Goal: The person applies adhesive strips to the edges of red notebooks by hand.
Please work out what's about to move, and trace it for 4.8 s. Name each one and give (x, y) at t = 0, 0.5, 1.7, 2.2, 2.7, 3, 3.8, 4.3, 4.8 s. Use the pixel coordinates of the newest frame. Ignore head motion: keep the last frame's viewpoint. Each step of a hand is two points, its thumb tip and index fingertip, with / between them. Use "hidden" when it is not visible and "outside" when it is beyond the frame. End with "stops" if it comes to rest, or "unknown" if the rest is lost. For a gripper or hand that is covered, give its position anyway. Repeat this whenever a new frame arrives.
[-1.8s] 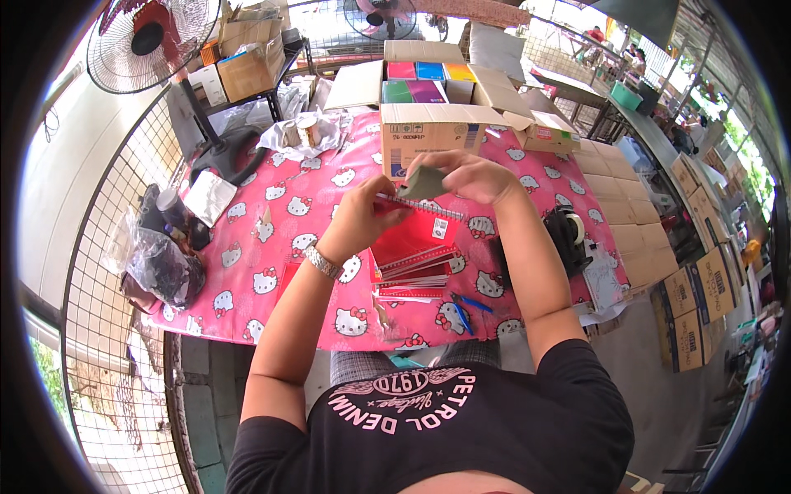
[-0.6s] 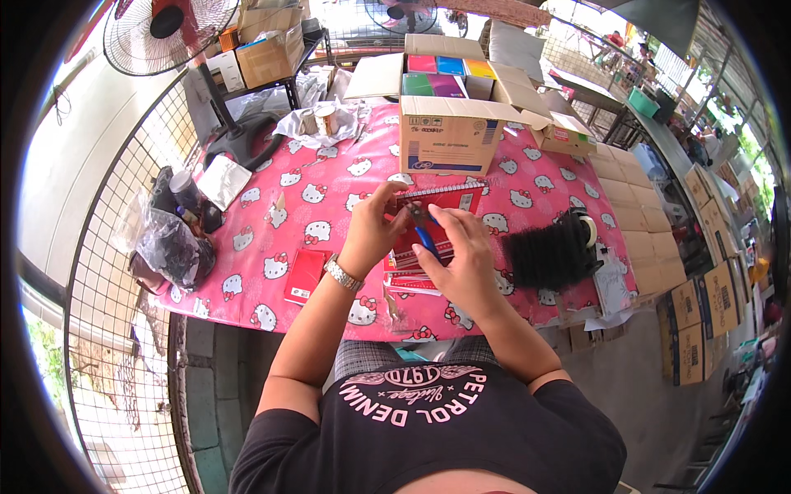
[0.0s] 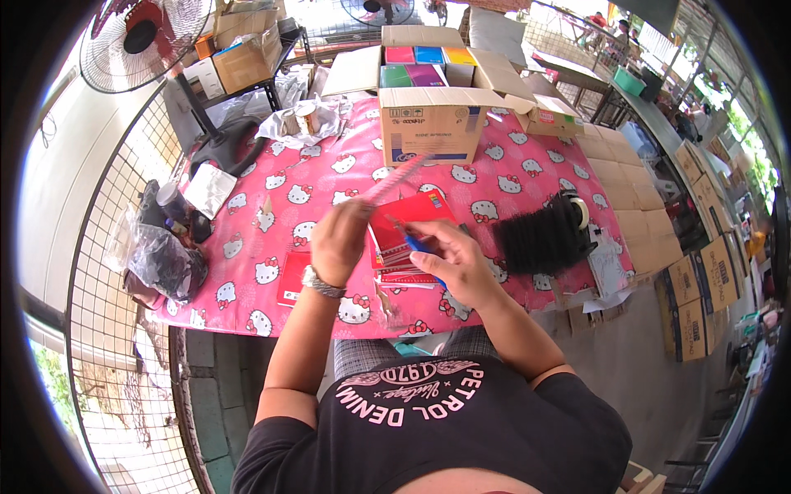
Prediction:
dark green rubber pad: (466, 232) (466, 232) (466, 232) (466, 232) (466, 232) (461, 219) (443, 178) (432, 172) (420, 187)
blue-handled pliers: (414, 243) (474, 293) stops
red notebook: (395, 185) (283, 280) stops
black spiral coil: hidden hidden (462, 199) (455, 203) (463, 217) (470, 227) (434, 203) (418, 197) (427, 204)
left hand: (363, 213)/(366, 201) (270, 292)/(260, 283) (419, 201)/(410, 195) (420, 208)/(416, 196) (429, 216)/(427, 201) (425, 216)/(412, 197) (401, 209)/(386, 190) (401, 204)/(388, 191) (402, 212)/(386, 200)
right hand: (416, 257)/(411, 227) (475, 253)/(485, 247) (461, 197)/(458, 182) (456, 210)/(449, 194) (465, 177)/(452, 172) (444, 242)/(449, 229) (481, 175)/(434, 172) (459, 165)/(417, 167) (437, 197)/(414, 187)

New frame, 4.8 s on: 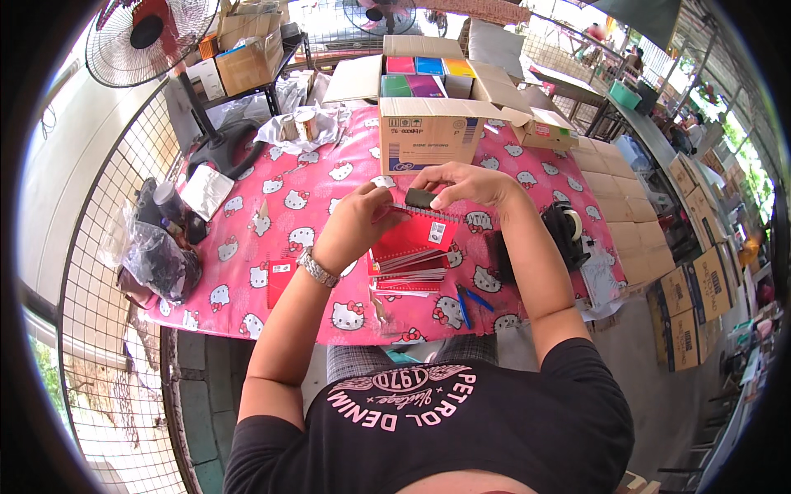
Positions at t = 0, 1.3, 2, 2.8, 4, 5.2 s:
dark green rubber pad: (420, 198) (457, 250) stops
blue-handled pliers: (470, 303) (480, 282) (404, 241) (463, 307) stops
red notebook: (421, 230) (409, 211) (409, 197) (280, 293) (303, 279) (303, 279)
red notebook: hidden (405, 234) (405, 234) (405, 234) (432, 221) (429, 225)
black spiral coil: (426, 214) (417, 191) (410, 190) hidden hidden hidden
black spiral coil: hidden hidden hidden hidden (453, 230) (455, 211)
left hand: (402, 221)/(386, 209) (386, 205)/(378, 197) (377, 216)/(378, 203) (277, 276)/(263, 259) (418, 213)/(416, 205) (433, 224)/(436, 206)
right hand: (437, 208)/(414, 197) (472, 289)/(484, 270) (399, 254)/(402, 221) (473, 254)/(482, 244) (450, 218)/(434, 210) (451, 222)/(452, 198)

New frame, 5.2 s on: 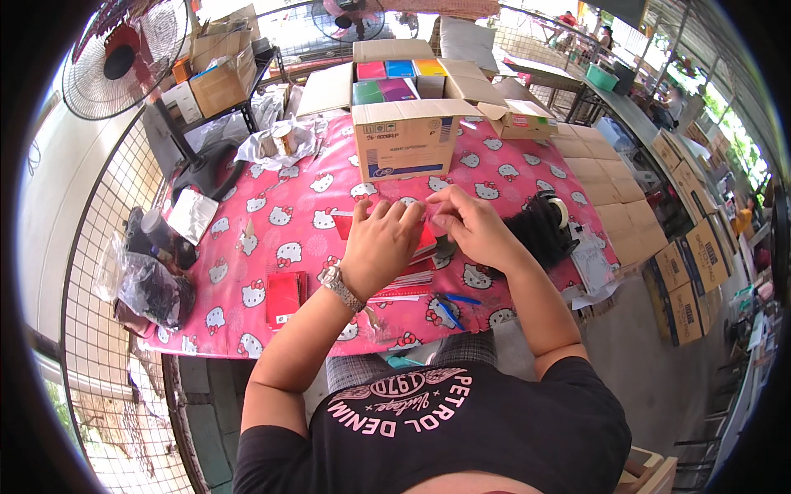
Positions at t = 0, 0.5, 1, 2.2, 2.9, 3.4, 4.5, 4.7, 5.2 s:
dark green rubber pad: (442, 251) (442, 251) (442, 251) (442, 251) (451, 226) (427, 204) (415, 196) (411, 199) (410, 178)
red notebook: (402, 232) (420, 226) (419, 229) (427, 229) (420, 230) (403, 231) (394, 230) stops
black spiral coil: (435, 212) (428, 222) (408, 218) (438, 227) (457, 223) (453, 220) (445, 215) (424, 211) (419, 207)
left hand: (414, 227)/(416, 209) (407, 230)/(400, 221) (404, 229)/(394, 223) (408, 236)/(405, 225) (422, 231)/(401, 218) (414, 234)/(391, 213) (391, 221)/(376, 203) (394, 221)/(379, 200) (383, 217)/(370, 202)
right hand: (432, 224)/(431, 200) (432, 229)/(424, 211) (412, 225)/(414, 214) (453, 240)/(425, 209) (441, 231)/(445, 218) (438, 207)/(409, 201) (434, 197)/(404, 196) (419, 205)/(400, 200) (425, 171)/(386, 182)

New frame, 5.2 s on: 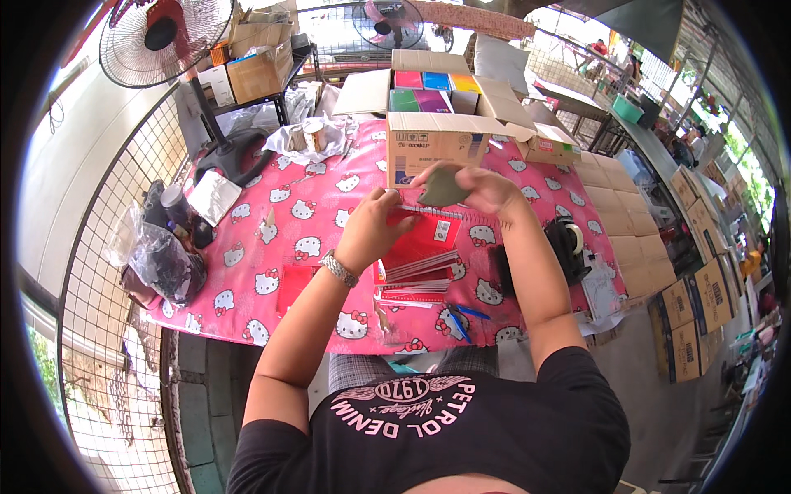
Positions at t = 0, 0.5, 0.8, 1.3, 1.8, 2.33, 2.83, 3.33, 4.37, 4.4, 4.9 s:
dark green rubber pad: (442, 185) (436, 165) (445, 195) (462, 259) (462, 259) (448, 231) (434, 202) (412, 206) hidden hidden hidden
blue-handled pliers: (461, 319) (461, 319) (461, 319) (461, 319) (461, 319) (461, 319) (461, 319) (461, 319) (411, 239) (409, 240) (405, 243)
red notebook: (428, 232) (418, 235) (440, 231) (419, 224) (421, 229) (433, 235) (428, 238) (422, 238) (426, 216) (426, 214) (407, 197)
black spiral coil: (445, 215) (430, 216) (454, 215) (423, 205) (417, 210) (438, 219) (434, 223) (422, 219) (424, 203) (423, 202) (414, 190)
left hand: (410, 220)/(398, 204) (402, 224)/(388, 214) (417, 222)/(409, 206) (408, 218)/(399, 205) (408, 220)/(399, 207) (411, 227)/(402, 210) (410, 230)/(398, 212) (400, 223)/(384, 204) (394, 220)/(392, 213) (393, 221)/(392, 214) (382, 224)/(384, 206)
right hand: (458, 180)/(418, 186) (435, 180)/(430, 168) (449, 241)/(446, 234) (421, 212)/(427, 200) (416, 217)/(418, 206) (445, 253)/(449, 245) (452, 198)/(420, 196) (417, 207)/(411, 200) (413, 249)/(421, 216) (409, 248)/(417, 215) (409, 257)/(405, 243)

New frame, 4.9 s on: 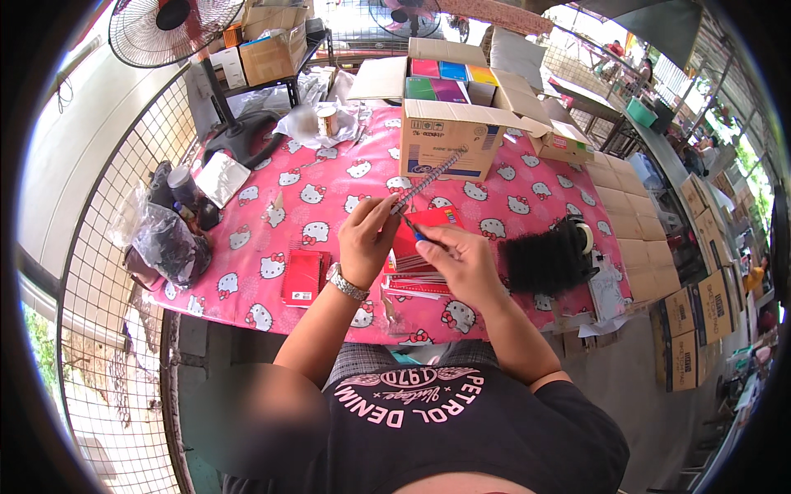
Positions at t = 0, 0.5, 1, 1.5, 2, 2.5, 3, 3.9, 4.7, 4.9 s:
dark green rubber pad: hidden (478, 254) (478, 254) (478, 254) (478, 254) (478, 254) (460, 257) (461, 208) (440, 193) (439, 190)
blue-handled pliers: (419, 233) (470, 285) (474, 302) stops
red notebook: (424, 186) (292, 276) (301, 271) stops
red notebook: (420, 228) (420, 228) (420, 228) (444, 233) (442, 228) (459, 234) (450, 232) (442, 230) (433, 228) (434, 228)
black spiral coil: hidden hidden (501, 246) (484, 221) (481, 221) (482, 217) (458, 226) (454, 221) (445, 214) (437, 210)
left hand: (394, 213)/(396, 196) (273, 281)/(267, 278) (439, 253)/(439, 231) (418, 221)/(426, 211) (437, 216)/(428, 208) (453, 227)/(453, 212) (444, 232)/(442, 219) (442, 233)/(429, 209) (419, 218)/(409, 196) (417, 217)/(407, 196)
right hand: (420, 248)/(417, 234) (460, 289)/(468, 278) (500, 256)/(502, 253) (479, 220)/(473, 206) (471, 225)/(464, 209) (478, 211)/(473, 190) (456, 265)/(462, 256) (472, 223)/(449, 207) (457, 201)/(423, 193) (462, 198)/(425, 190)

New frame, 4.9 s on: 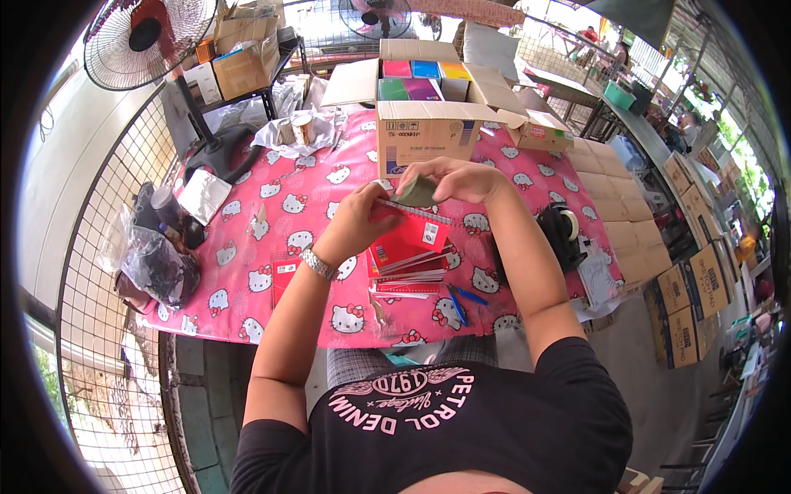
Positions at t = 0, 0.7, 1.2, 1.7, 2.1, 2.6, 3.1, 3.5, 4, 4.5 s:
dark green rubber pad: (417, 191) (444, 231) (458, 251) (458, 251) (458, 251) (458, 251) (458, 251) (458, 251) hidden hidden
blue-handled pliers: (461, 300) (461, 300) (476, 288) (394, 237) (392, 242) (463, 276) (459, 303) stops
red notebook: (414, 230) (417, 216) (409, 211) (415, 206) (404, 202) (295, 285) (292, 274) stops
red notebook: hidden (395, 248) (395, 248) (395, 248) (395, 248) (395, 248) (395, 248) (408, 240) (424, 182) (421, 221)
black spiral coil: (418, 211) (421, 195) (423, 192) (416, 191) (408, 196) hidden hidden hidden hidden hidden
black spiral coil: hidden hidden hidden hidden hidden hidden hidden (499, 238) (430, 237) (472, 232)
left hand: (398, 220)/(386, 199) (389, 207)/(380, 193) (388, 202)/(380, 195) (381, 209)/(375, 200) (374, 219)/(375, 205) (294, 222)/(292, 217) (375, 229)/(372, 210) (401, 221)/(397, 219) (397, 177)/(394, 178) (420, 221)/(422, 211)
right hand: (440, 197)/(404, 192) (445, 213)/(449, 200) (470, 297)/(484, 275) (400, 255)/(409, 212) (398, 256)/(398, 225) (461, 283)/(468, 263) (491, 258)/(496, 253) (498, 243)/(499, 232) (422, 233)/(428, 210) (444, 231)/(455, 206)

